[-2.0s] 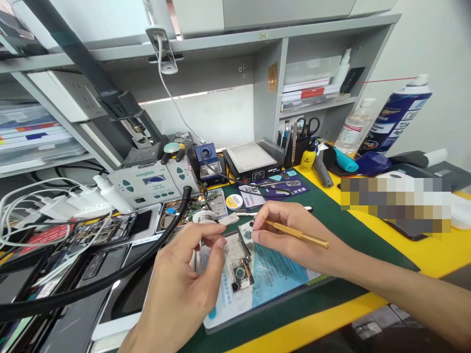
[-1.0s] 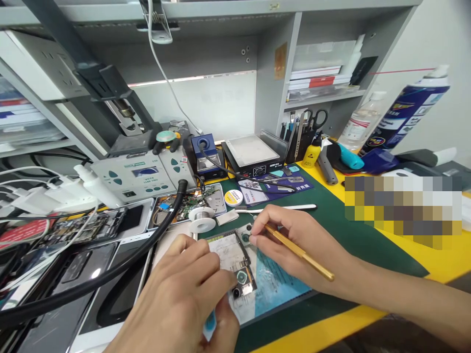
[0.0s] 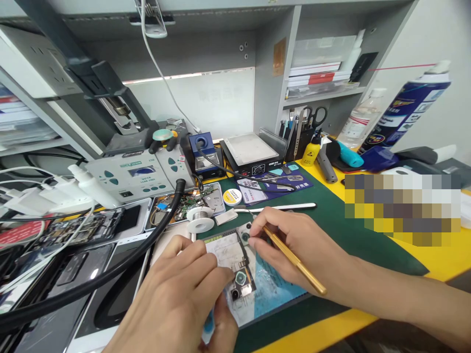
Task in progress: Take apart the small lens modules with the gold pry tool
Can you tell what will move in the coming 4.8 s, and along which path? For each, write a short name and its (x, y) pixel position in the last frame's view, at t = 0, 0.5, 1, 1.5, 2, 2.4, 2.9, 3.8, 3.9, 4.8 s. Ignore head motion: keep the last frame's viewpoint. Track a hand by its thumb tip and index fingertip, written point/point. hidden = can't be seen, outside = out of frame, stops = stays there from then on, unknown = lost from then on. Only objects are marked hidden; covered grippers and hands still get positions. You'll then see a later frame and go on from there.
gold pry tool: (291, 257) (289, 257) (292, 263) (285, 257) (297, 255) (296, 276) (300, 277) (304, 284) stops
dark lens module with copper flex: (241, 280) (242, 281) (241, 280) (243, 278) (227, 264) stops
silver dual-lens module: (246, 235) (246, 235) (246, 235) (249, 239) (260, 234) (261, 248) (261, 253) (262, 257) stops
left hand: (217, 283)/(224, 301) (215, 286)/(223, 302) (227, 291)/(231, 289) (230, 290)/(222, 295) (222, 273)/(212, 275) (220, 271)/(211, 275) (221, 272)/(211, 278) (223, 272)/(211, 278) (222, 270)/(211, 276) (223, 300)/(236, 295)
right hand: (257, 243)/(259, 242) (259, 243)/(258, 241) (264, 250)/(260, 245) (256, 248)/(247, 239) (264, 243)/(260, 233) (266, 254)/(265, 252) (267, 262)/(260, 259) (264, 265)/(262, 266) (264, 265)/(259, 264) (264, 262)/(263, 265)

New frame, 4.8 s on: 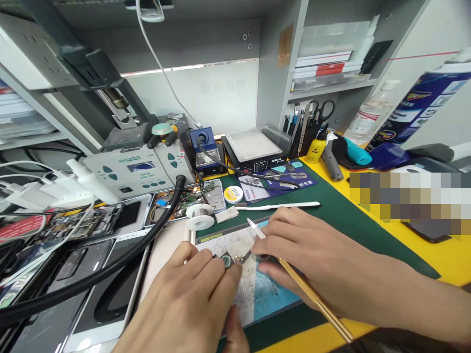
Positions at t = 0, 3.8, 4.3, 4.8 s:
gold pry tool: (305, 289) (317, 268) (336, 235) (338, 228)
small silver module with flex tab: hidden hidden (287, 234) (296, 241)
right hand: (265, 264)/(264, 265) (277, 259)/(266, 247) (303, 230)/(288, 223) (303, 239)/(297, 234)

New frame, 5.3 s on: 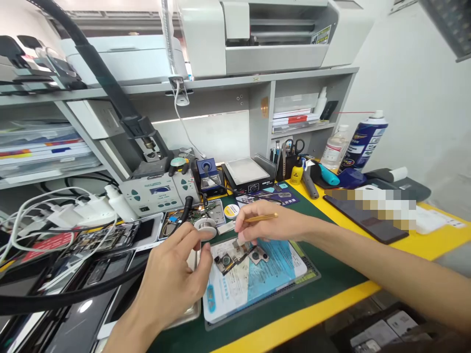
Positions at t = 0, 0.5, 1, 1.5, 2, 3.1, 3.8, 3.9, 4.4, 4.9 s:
gold pry tool: (258, 219) (246, 219) (247, 219) (248, 218) stops
right hand: (241, 241)/(240, 234) (232, 243)/(229, 234) (231, 242)/(228, 235) stops

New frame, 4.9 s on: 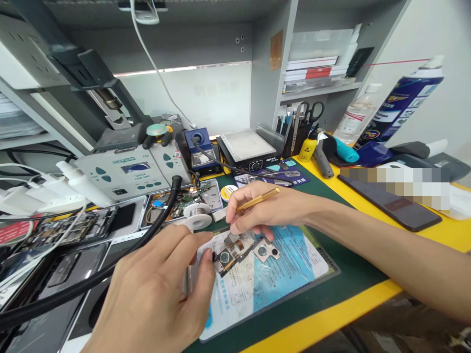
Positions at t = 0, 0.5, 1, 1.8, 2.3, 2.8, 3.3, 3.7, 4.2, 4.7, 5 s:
gold pry tool: (255, 201) (254, 202) (255, 205) (255, 206) (255, 206) (254, 206) (254, 206) (256, 205) (259, 206) (259, 210) (260, 212)
right hand: (231, 233)/(230, 223) (230, 236)/(228, 225) (230, 235)/(228, 226) (231, 235)/(228, 226) (231, 236)/(228, 226) (232, 235)/(227, 225) (232, 235)/(228, 224) (232, 233)/(227, 224) (237, 233)/(229, 225) (241, 241)/(227, 229) (241, 240)/(229, 231)

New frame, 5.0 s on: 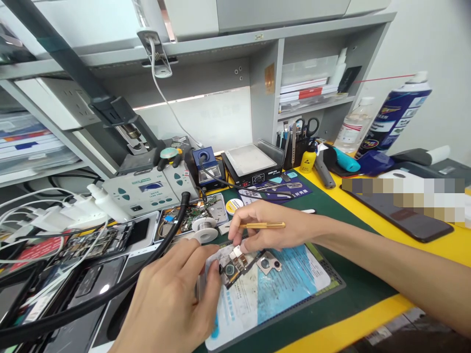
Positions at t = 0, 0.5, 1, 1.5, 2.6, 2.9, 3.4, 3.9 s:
left hand: (214, 265)/(222, 255) (214, 265)/(222, 255) (214, 264)/(224, 254) (215, 265)/(224, 257) (216, 264)/(223, 260) (215, 262)/(218, 269) (214, 262)/(224, 256) (212, 262)/(225, 256)

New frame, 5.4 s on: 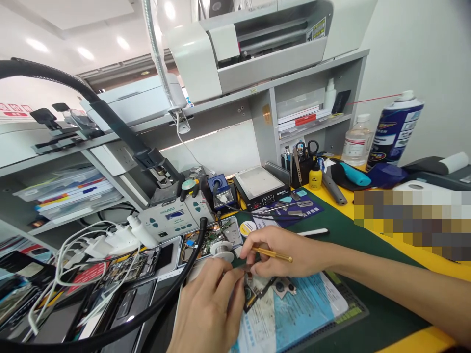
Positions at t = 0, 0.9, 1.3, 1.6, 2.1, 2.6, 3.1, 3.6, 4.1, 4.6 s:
gold pry tool: (270, 253) (274, 264) (275, 267) (275, 261) (300, 240) (287, 260) (308, 257) (309, 284) (311, 271) (312, 257)
dark lens module with copper flex: (248, 294) (248, 294) (248, 294) (248, 294) (248, 294) (248, 294) (248, 294) (246, 294) (247, 294) (238, 289)
silver dual-lens module: (283, 287) (283, 287) (283, 287) (283, 287) (283, 287) (283, 287) (283, 287) (282, 286) (290, 279) (292, 261)
small silver module with flex tab: (247, 269) (252, 274) (251, 275) (251, 270) (280, 254) (258, 268) (258, 275) stops
left hand: (239, 281)/(246, 276) (233, 281)/(243, 275) (233, 280)/(242, 277) (230, 280)/(239, 275) (231, 281)/(232, 271) (233, 281)/(238, 273) (240, 302)/(242, 279) (243, 303)/(245, 281) (240, 300)/(243, 279) (234, 294)/(234, 270)
right hand: (256, 275)/(241, 262) (263, 276)/(245, 265) (262, 277)/(247, 271) (261, 271)/(245, 262) (294, 252)/(278, 248) (271, 267)/(256, 260) (290, 282)/(273, 266) (298, 297)/(274, 284) (310, 291)/(286, 268) (313, 273)/(293, 254)

